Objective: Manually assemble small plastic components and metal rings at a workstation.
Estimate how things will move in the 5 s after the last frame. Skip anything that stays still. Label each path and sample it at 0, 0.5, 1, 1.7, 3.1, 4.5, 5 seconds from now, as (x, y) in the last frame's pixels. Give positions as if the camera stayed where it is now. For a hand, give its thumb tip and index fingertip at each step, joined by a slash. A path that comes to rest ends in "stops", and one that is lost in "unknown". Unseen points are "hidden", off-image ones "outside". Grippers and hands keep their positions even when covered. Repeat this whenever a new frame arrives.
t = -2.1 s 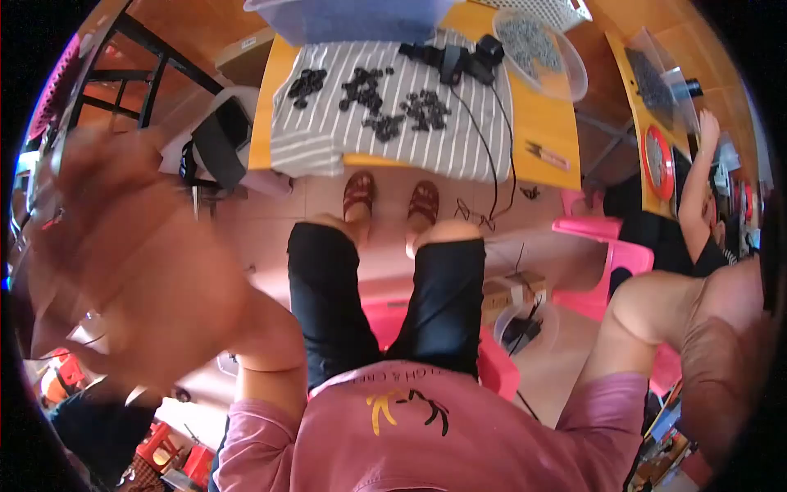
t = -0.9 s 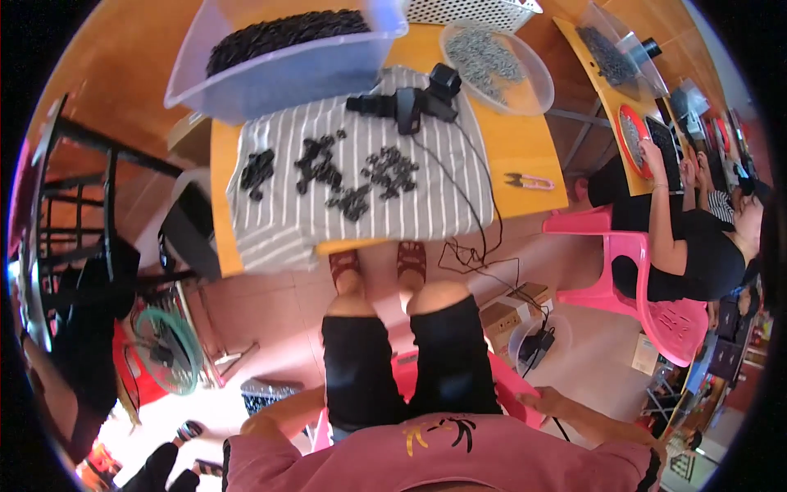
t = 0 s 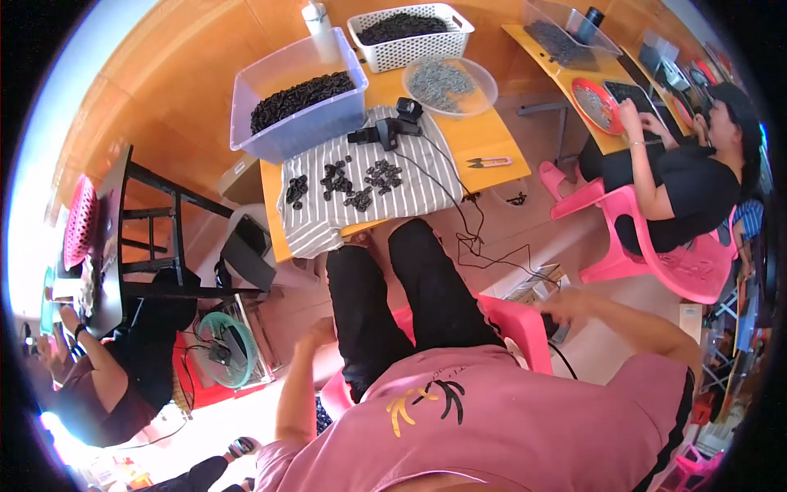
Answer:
small metal spring ring: hidden hidden hidden hidden (460, 92) (445, 88) (447, 89)
left hand: (331, 336)/(328, 328) (390, 272)/(394, 272) (347, 197)/(346, 192) (357, 171)/(357, 168) (356, 200)/(355, 190) (380, 140)/(382, 137) (440, 89)/(440, 82)
right hand: (534, 302)/(544, 308) (465, 98)/(467, 98) (455, 99)/(457, 96) (459, 97)/(461, 95) (465, 94)/(465, 91) (450, 84)/(448, 89) (452, 82)/(448, 90)

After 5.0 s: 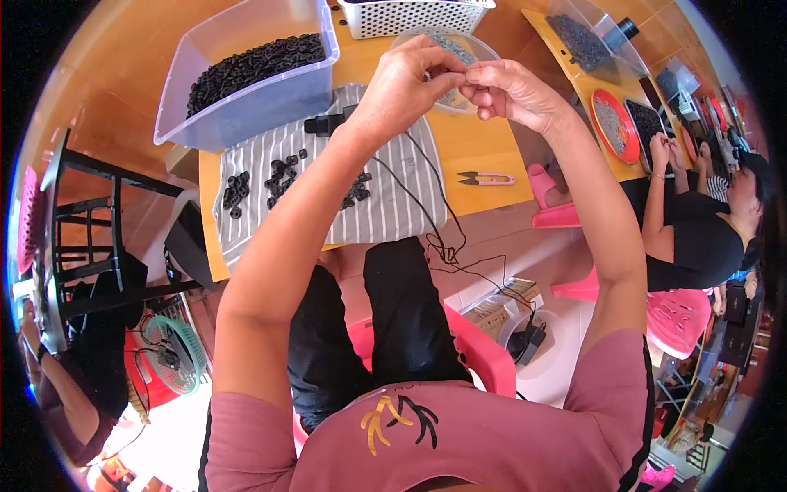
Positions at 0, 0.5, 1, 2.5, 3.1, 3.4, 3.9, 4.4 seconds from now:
small metal spring ring: (465, 79) (464, 62) (472, 63) (474, 61) (486, 74) (475, 70) (480, 67) (481, 63)
left hand: (457, 77)/(457, 67) (459, 64)/(449, 64) (465, 67)/(458, 66) (471, 64)/(469, 66) (491, 79)/(485, 80) (478, 77)/(467, 77) (476, 73)/(473, 75) (473, 64)/(478, 72)
right hand: (475, 71)/(465, 80) (470, 66)/(466, 59) (475, 65)/(470, 51) (481, 66)/(478, 62) (495, 72)/(490, 71) (483, 71)/(477, 70) (489, 69)/(483, 67) (489, 68)/(486, 63)

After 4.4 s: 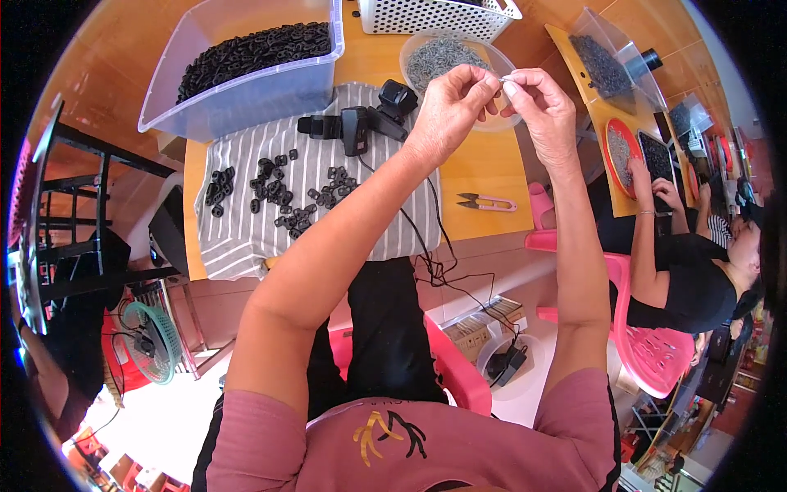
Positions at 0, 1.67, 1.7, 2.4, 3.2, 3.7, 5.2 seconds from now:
small black plastic insert: hidden hidden hidden (364, 169) (321, 198) (315, 225) (330, 197)
small metal spring ring: (502, 80) (502, 89) (502, 91) (392, 161) (345, 192) (346, 181) (352, 184)
left hand: (494, 81)/(497, 89) (482, 89)/(478, 93) (486, 91)/(481, 93) (360, 176)/(373, 158) (306, 200)/(330, 191) (335, 207)/(339, 187) (319, 202)/(327, 187)
right hand: (510, 87)/(507, 81) (511, 89)/(509, 92) (511, 89)/(508, 93) (402, 163)/(398, 155) (356, 186)/(353, 183) (353, 167)/(354, 166) (361, 182)/(359, 182)

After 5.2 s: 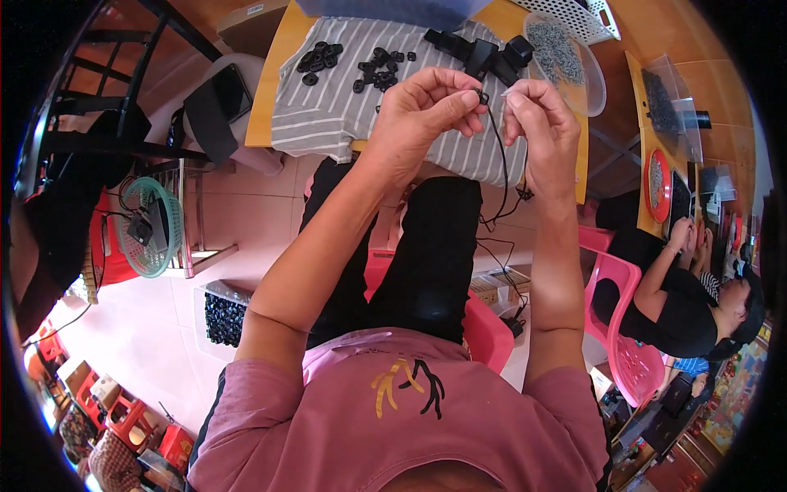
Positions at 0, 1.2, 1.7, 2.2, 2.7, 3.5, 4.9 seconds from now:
small black plastic insert: (481, 96) (491, 102) (490, 102) (488, 103) (479, 98) (461, 115) (330, 120)
small metal spring ring: (505, 93) (501, 102) (500, 104) (494, 102) (485, 99) (465, 115) (334, 123)
left hand: (473, 95)/(477, 87) (486, 105)/(490, 95) unknown
right hand: (517, 95)/(511, 96) (513, 99)/(511, 102) (508, 104)/(510, 107) (499, 104)/(502, 105) (498, 100)/(491, 98) (475, 117)/(472, 120) (369, 85)/(366, 77)

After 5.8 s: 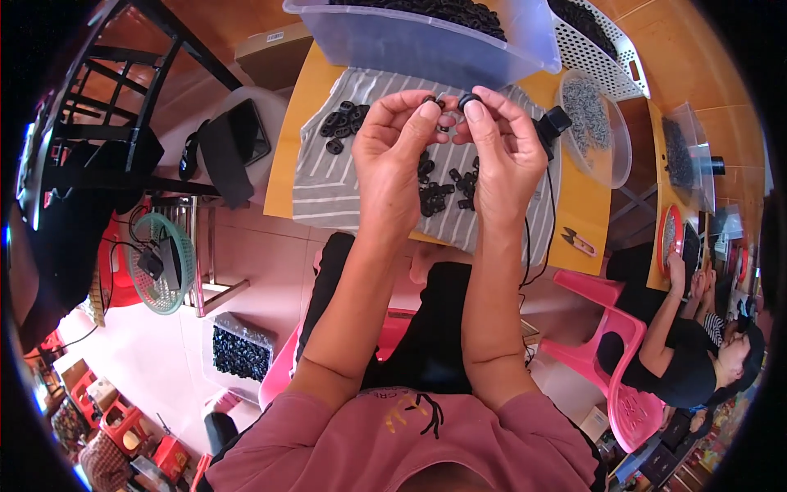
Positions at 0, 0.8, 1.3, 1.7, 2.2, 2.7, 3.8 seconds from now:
small black plastic insert: (433, 103) (434, 117) (447, 120) (479, 143) (505, 156) (510, 162) (520, 179)
small metal spring ring: (440, 106) (438, 119) (451, 122) (483, 144) (511, 156) (516, 160) hidden
black plastic square shell: (469, 102) (460, 116) (481, 118) (509, 136) (525, 148) (529, 153) (529, 171)
left hand: (431, 104)/(428, 96) (428, 116)/(430, 110) (438, 118)/(442, 112) (468, 133)/(472, 127) (499, 153)/(499, 147) (507, 163)/(507, 151) (514, 181)/(511, 160)
right hand: (475, 105)/(479, 90) (462, 125)/(474, 116) (490, 125)/(493, 114) (517, 147)/(523, 129) (535, 161)/(535, 141) (540, 165)/(543, 146) (552, 181)/(548, 161)

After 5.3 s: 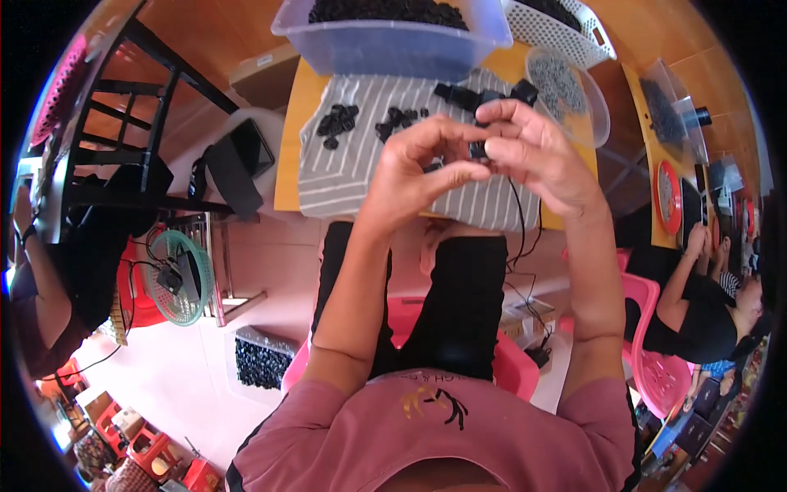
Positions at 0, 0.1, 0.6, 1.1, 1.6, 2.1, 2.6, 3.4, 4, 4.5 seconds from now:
small black plastic insert: (476, 151) (476, 152) (486, 169) (493, 141) (500, 163) (498, 161) (506, 153) (561, 203) (515, 200) (463, 198)
black plastic square shell: (480, 149) (480, 149) (489, 167) (496, 138) (503, 161) (501, 159) (511, 154) (565, 204) (519, 200) (466, 196)
left hand: (487, 175)/(485, 142) (486, 173)/(486, 139) (490, 182)/(496, 155) (484, 146)/(488, 143) (493, 155)/(493, 164) (490, 157)/(489, 163) (507, 170)/(503, 145) (411, 109)/(413, 103) (498, 245)/(499, 234) (438, 226)/(455, 209)
right hand: (497, 145)/(480, 119) (496, 143)/(482, 117) (505, 160)/(489, 130) (508, 149)/(502, 125) (509, 179)/(499, 150) (502, 170)/(495, 148) (524, 152)/(517, 141) (577, 208)/(569, 193) (594, 200)/(591, 194) (482, 191)/(471, 175)

